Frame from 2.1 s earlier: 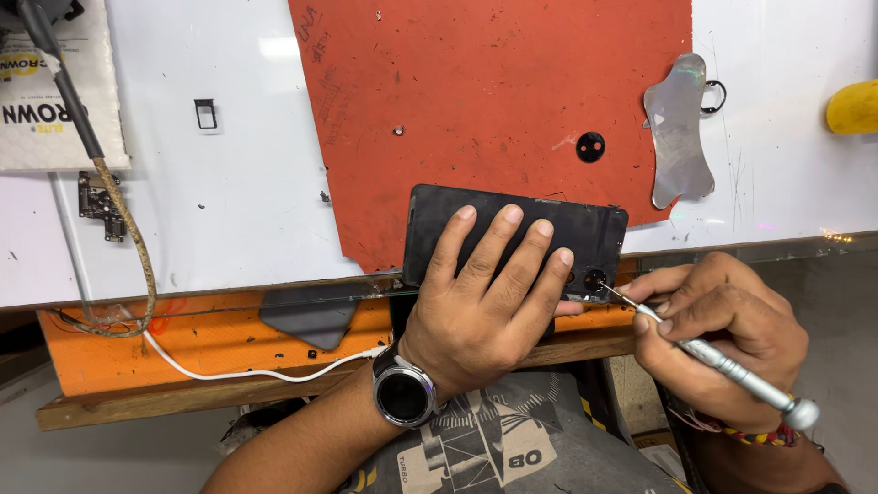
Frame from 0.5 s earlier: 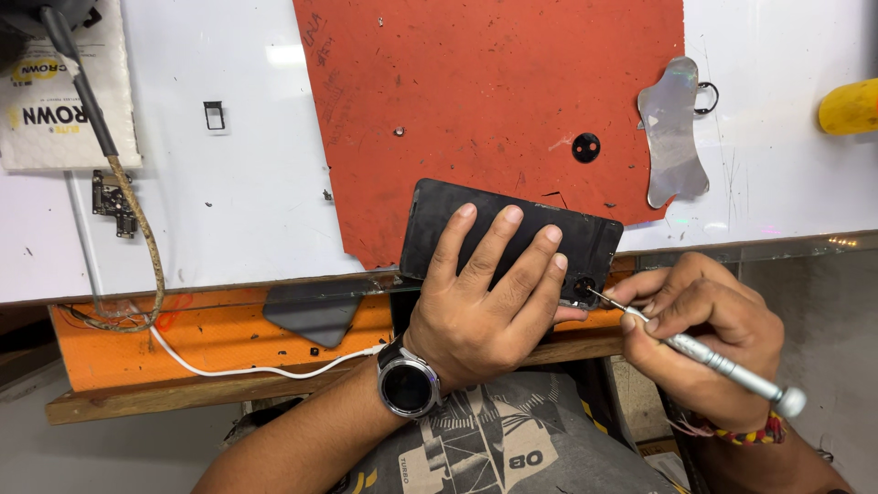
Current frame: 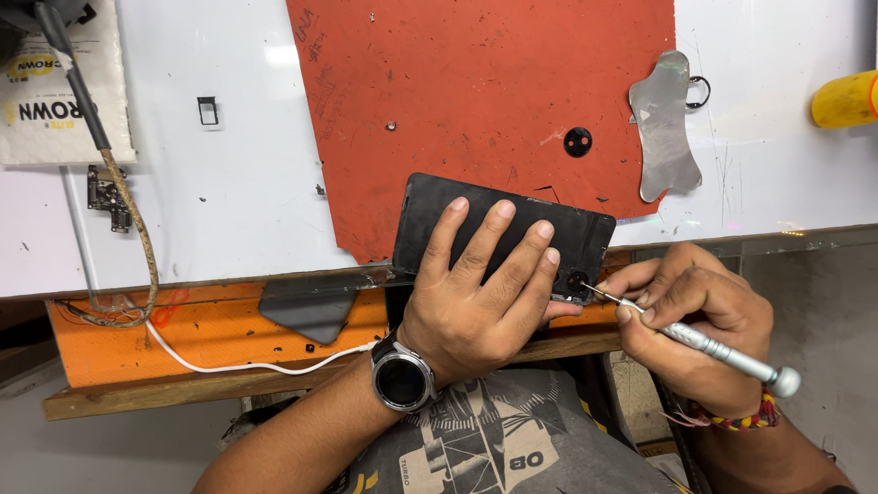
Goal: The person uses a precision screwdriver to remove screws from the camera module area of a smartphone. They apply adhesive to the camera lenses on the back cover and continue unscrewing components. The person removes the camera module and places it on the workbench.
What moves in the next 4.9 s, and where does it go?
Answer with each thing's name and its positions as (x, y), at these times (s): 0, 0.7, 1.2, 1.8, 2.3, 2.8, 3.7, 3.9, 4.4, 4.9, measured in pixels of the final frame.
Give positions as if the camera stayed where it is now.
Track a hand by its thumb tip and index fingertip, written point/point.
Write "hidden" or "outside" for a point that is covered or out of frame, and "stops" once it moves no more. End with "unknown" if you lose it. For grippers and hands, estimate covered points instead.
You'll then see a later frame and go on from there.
silver precision screwdriver: (693, 338) (692, 340) (683, 348) (680, 351) (682, 347) (692, 342) (681, 373) (680, 380) (662, 368) (711, 373)
left hand: (574, 311)/(542, 260) (573, 310)/(543, 257) (577, 314)/(545, 259) (579, 315)/(547, 260) (573, 307)/(546, 256) (544, 278)/(549, 257) (539, 274)/(549, 250) (544, 270)/(550, 247) (547, 271)/(552, 247) (534, 278)/(552, 241)
right hand: (619, 314)/(653, 325) (618, 312)/(653, 327) (616, 317)/(652, 327) (617, 322)/(655, 333) (622, 310)/(658, 322) (638, 296)/(674, 315) (641, 313)/(628, 299) (639, 314)/(639, 311) (615, 318)/(641, 323) (651, 288)/(682, 293)

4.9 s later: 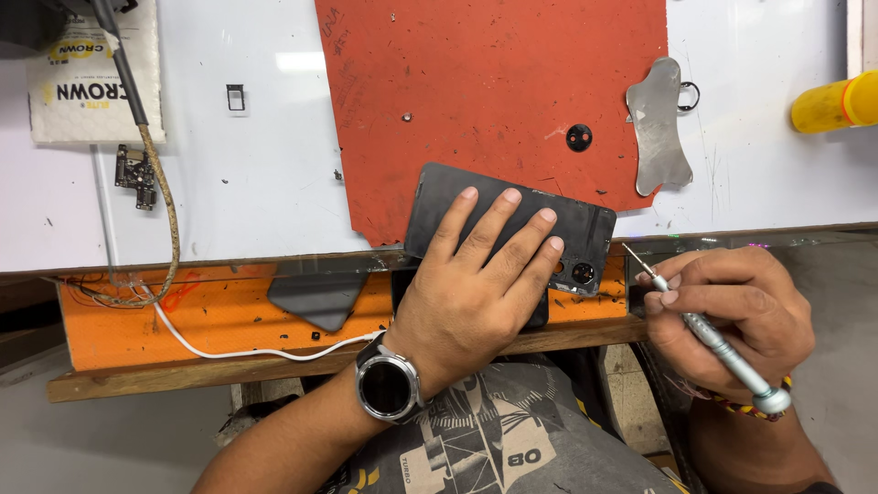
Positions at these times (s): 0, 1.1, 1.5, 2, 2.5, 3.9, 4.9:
phone back cover, gold outside and black inside: (509, 231) (460, 172) (462, 222) (459, 222) (462, 220) (458, 209) (460, 211)
silver precision screwdriver: (704, 329) (737, 314) (724, 210) (743, 133) stops
yellow glue bottle: (838, 106) (838, 106) (838, 106) (838, 106) (849, 85) (660, 164) (669, 178)
left hand: (534, 277)/(551, 241) (430, 117)/(418, 123) (472, 169)/(453, 172) (486, 175)/(462, 177) (492, 174)/(465, 171) (508, 275)/(485, 157) (510, 275)/(479, 160)
right hand: (646, 288)/(675, 292) (673, 269)/(699, 270) (688, 219)/(706, 224) (840, 130)/(823, 130) (815, 106)/(857, 83) (702, 176)/(714, 153) (713, 193)/(725, 166)

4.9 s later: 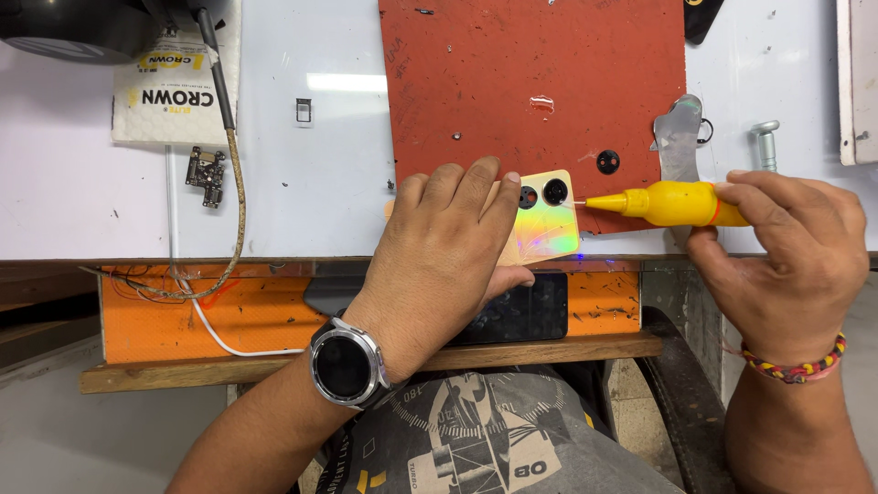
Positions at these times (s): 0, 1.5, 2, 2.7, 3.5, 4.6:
silver precision screwdriver: (768, 154) (768, 154) (768, 154) (768, 154) (768, 154) (767, 184)
yellow glue bottle: (679, 204) (825, 178) stops
left hand: (528, 290)/(504, 180) (533, 283)/(503, 182) (535, 282)/(506, 187) (537, 280)/(507, 186) (524, 290)/(515, 178) (515, 262)/(531, 240)

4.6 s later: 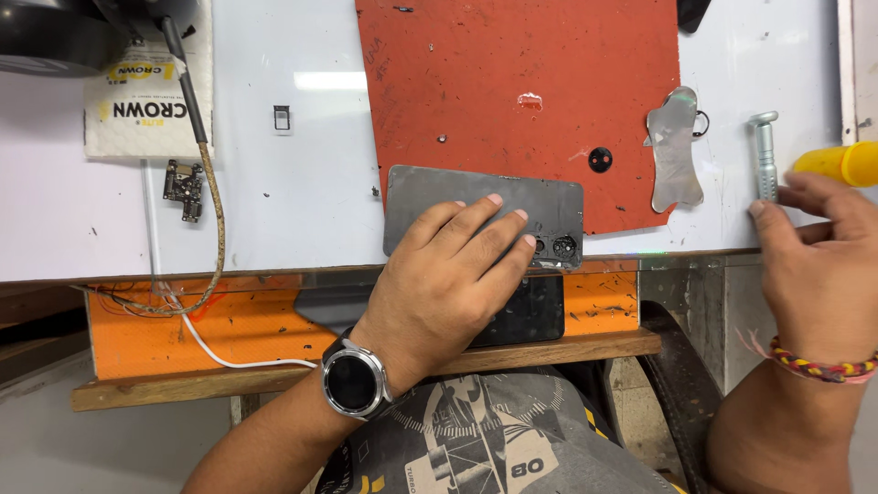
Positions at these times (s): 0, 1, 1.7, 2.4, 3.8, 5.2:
phone back cover, gold outside and black inside: (483, 220) (487, 232) (490, 235) stops
silver precision screwdriver: (767, 178) (681, 268) (671, 302) (657, 321) (652, 319) (662, 300)
left hand: (511, 261)/(526, 238) (523, 285)/(541, 258) (532, 289)/(544, 259) (523, 299)/(538, 272) (524, 294)/(538, 266) (528, 292)/(538, 265)
right hand: (758, 208)/(795, 180) (605, 277)/(634, 277) (600, 297)/(626, 296) (586, 313)/(612, 312) (584, 307)/(611, 308) (594, 300)/(626, 300)

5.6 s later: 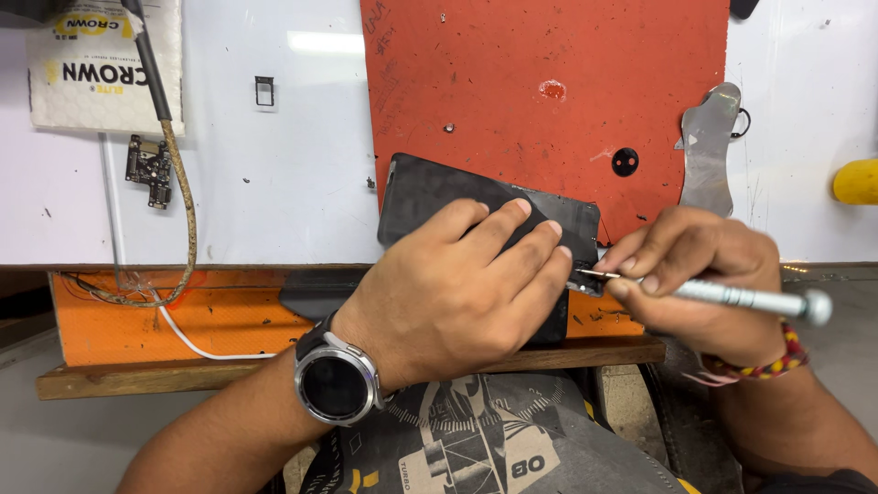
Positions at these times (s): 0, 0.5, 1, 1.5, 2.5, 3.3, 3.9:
phone back cover, gold outside and black inside: (490, 225) (501, 212) (512, 208) (497, 213) (501, 220) (497, 229) (499, 235)
silver precision screwdriver: (708, 291) (725, 247) (738, 221) (721, 247) (753, 302) (682, 305) (680, 315)
left hand: (552, 279)/(553, 247) (562, 253)/(532, 262) (578, 233)/(544, 249) (559, 258)/(550, 241) (533, 273)/(553, 243) (565, 285)/(554, 234) (555, 269)/(557, 235)
right hand: (620, 286)/(657, 292) (647, 264)/(681, 265) (663, 236)/(699, 238) (639, 255)/(675, 260) (824, 266)/(713, 296) (608, 279)/(643, 291) (605, 283)/(642, 298)

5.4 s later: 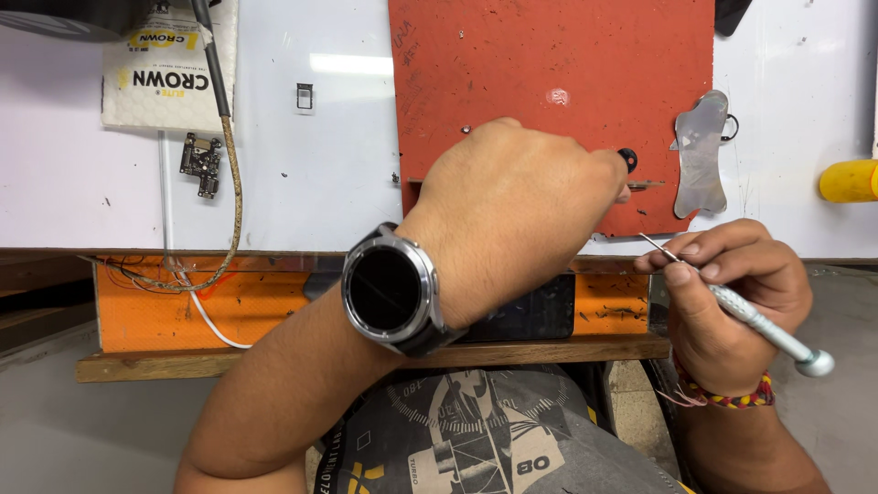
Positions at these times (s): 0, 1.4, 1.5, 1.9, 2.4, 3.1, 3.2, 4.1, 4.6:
phone back cover, gold outside and black inside: (538, 192) (502, 230) stops
silver precision screwdriver: (737, 305) (687, 309) (679, 308) (677, 314) (674, 321) (664, 328) (663, 329) (640, 343) (679, 311)
left hand: (577, 208)/(571, 195) (561, 281)/(561, 230) (563, 284)/(560, 233) stops
right hand: (680, 265)/(706, 278) (618, 283)/(649, 290) (610, 286)/(642, 292) (604, 285)/(638, 299) (600, 291)/(635, 304) (595, 292)/(631, 307) (595, 293)/(630, 308) (574, 306)/(610, 317) (606, 294)/(638, 299)

